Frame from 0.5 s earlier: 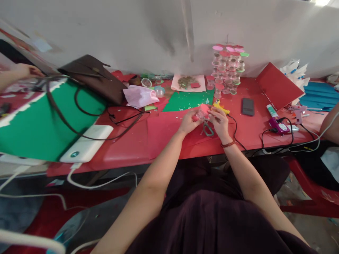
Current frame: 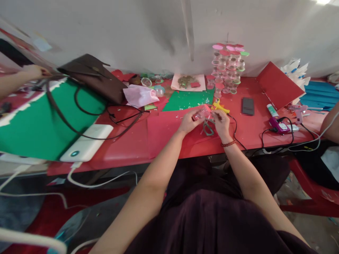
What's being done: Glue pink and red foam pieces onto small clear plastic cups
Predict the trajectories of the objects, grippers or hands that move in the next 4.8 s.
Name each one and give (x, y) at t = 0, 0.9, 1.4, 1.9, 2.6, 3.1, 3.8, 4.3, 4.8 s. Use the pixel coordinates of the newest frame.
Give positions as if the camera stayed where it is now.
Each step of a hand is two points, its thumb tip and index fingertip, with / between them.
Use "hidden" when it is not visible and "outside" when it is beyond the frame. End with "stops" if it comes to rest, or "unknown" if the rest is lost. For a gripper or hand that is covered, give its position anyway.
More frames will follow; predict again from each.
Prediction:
left hand: (204, 119)/(203, 110) (202, 119)/(203, 113) (202, 120)/(203, 114) (202, 120)/(202, 116) (200, 113)/(206, 109) (196, 108)/(199, 111) (195, 108)/(195, 106) (197, 110)/(197, 106) (198, 113)/(198, 102)

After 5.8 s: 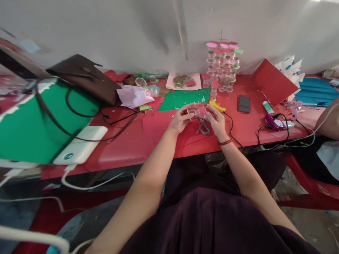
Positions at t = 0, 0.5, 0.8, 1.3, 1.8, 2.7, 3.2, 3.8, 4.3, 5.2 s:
clear plastic cup cluster with red foam lids: (198, 112) (197, 111) (197, 112) (197, 114) (197, 117) (197, 118) (197, 120) (197, 120) (195, 119) (195, 113)
left hand: (195, 115)/(194, 106) (197, 117)/(195, 106) (198, 118)/(195, 108) (195, 114)/(194, 109) (200, 120)/(200, 109) (196, 115)/(200, 108) (198, 119)/(201, 112) (196, 115)/(202, 111) (194, 112)/(200, 109) (193, 112)/(192, 105)
right hand: (206, 112)/(204, 107) (207, 112)/(206, 112) (208, 112)/(207, 113) (208, 114)/(206, 115) (206, 114)/(204, 117) (206, 114)/(203, 111) (204, 114)/(202, 116) (204, 114)/(203, 116) (203, 115)/(202, 116) (205, 113)/(204, 110)

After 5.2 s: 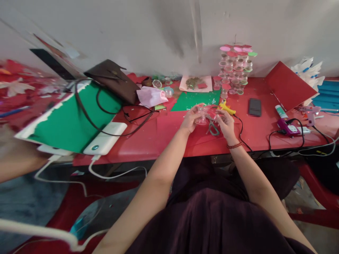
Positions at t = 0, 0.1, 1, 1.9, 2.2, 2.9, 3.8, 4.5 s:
clear plastic cup cluster with red foam lids: (206, 114) (206, 114) (206, 115) (206, 113) (206, 114) (214, 106) (200, 103) (199, 108)
left hand: (204, 113)/(203, 106) (204, 111)/(198, 104) (208, 116)/(207, 110) (207, 114)/(206, 111) (207, 114)/(206, 112) (216, 101)/(215, 101) (198, 100)/(199, 101) (197, 105)/(197, 106)
right hand: (216, 115)/(215, 112) (213, 114)/(214, 110) (210, 115)/(208, 116) (212, 115)/(212, 113) (208, 116)/(210, 110) (212, 105)/(217, 92) (197, 107)/(196, 92) (196, 110)/(195, 96)

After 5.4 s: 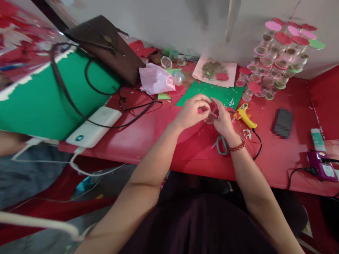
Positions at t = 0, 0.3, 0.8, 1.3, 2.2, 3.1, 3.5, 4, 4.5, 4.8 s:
clear plastic cup cluster with red foam lids: (211, 113) (210, 113) (209, 112) (210, 106) (207, 111) stops
left hand: (208, 110)/(209, 113) (207, 110)/(209, 112) (208, 104)/(208, 105) (216, 112)/(214, 94) (214, 115)/(214, 103) (214, 116)/(213, 104) stops
right hand: (208, 115)/(207, 98) (208, 113)/(208, 98) (207, 113)/(207, 98) (214, 106)/(213, 99) (216, 112)/(212, 113) (213, 112)/(211, 113) (215, 113)/(208, 113) (214, 114)/(210, 114) (215, 114)/(210, 110) (215, 113)/(210, 110)

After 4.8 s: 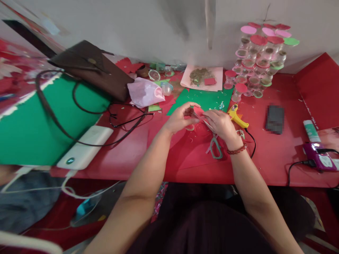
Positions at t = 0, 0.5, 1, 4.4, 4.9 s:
clear plastic cup cluster with red foam lids: (194, 116) (194, 115) (195, 115) (186, 105) (187, 105)
left hand: (202, 122)/(199, 109) (201, 121)/(198, 107) (203, 120)/(199, 108) (186, 109)/(184, 93) (187, 109)/(184, 93)

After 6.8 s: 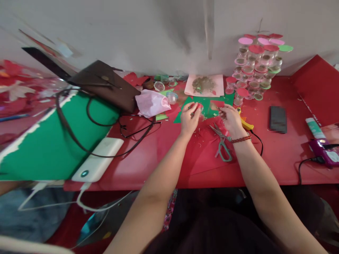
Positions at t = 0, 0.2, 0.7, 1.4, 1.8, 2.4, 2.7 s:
small red paper scoop: (217, 105) (216, 106) (212, 107) (210, 106) (209, 106) (207, 105) (206, 103)
right hand: (219, 109)/(223, 106) (219, 110)/(224, 107) (214, 109)/(220, 108) (214, 108)/(212, 106) (212, 106)/(210, 105) (211, 105)/(207, 104) (210, 104)/(207, 105)

